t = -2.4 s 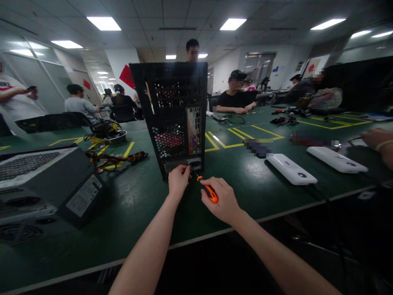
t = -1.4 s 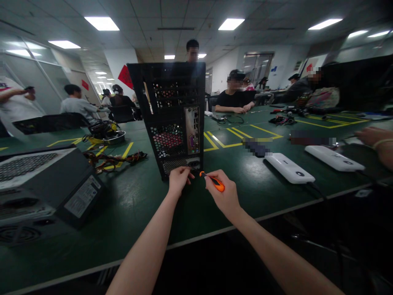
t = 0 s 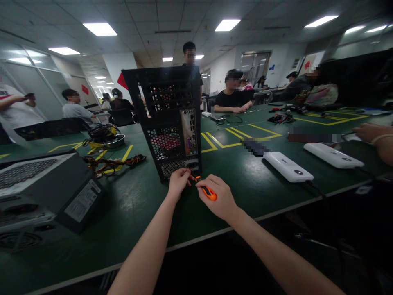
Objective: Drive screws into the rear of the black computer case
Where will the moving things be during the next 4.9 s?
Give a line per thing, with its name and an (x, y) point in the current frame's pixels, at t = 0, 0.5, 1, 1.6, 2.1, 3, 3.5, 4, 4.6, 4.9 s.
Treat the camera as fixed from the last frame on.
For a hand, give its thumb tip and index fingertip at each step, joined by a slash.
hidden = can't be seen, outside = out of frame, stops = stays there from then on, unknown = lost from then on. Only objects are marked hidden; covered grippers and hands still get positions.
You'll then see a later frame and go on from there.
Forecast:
orange and black screwdriver: (205, 188) (204, 190) (204, 186) (202, 188) (199, 191) (200, 193) (198, 193) (197, 189) (200, 190) (200, 192)
right hand: (201, 190)/(198, 187) (203, 192)/(198, 191) (201, 188)/(197, 183) (201, 190)/(198, 184) (202, 195)/(196, 189) (198, 186)/(197, 187) (197, 185)/(194, 187) (193, 196)/(199, 184) (200, 191)/(201, 184) (196, 197)/(198, 187)

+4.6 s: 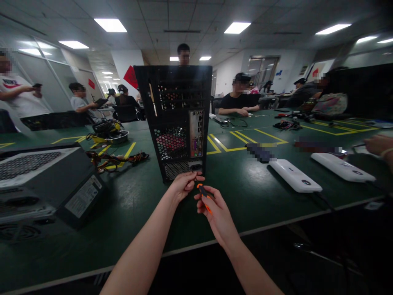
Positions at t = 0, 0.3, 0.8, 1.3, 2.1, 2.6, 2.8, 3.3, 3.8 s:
right hand: (204, 195)/(204, 188) (200, 201)/(202, 191) (208, 194)/(205, 190) (203, 196)/(204, 190) (201, 200)/(196, 191) (204, 208)/(196, 204) (204, 203)/(197, 201) (208, 197)/(201, 190) (208, 196)/(202, 194)

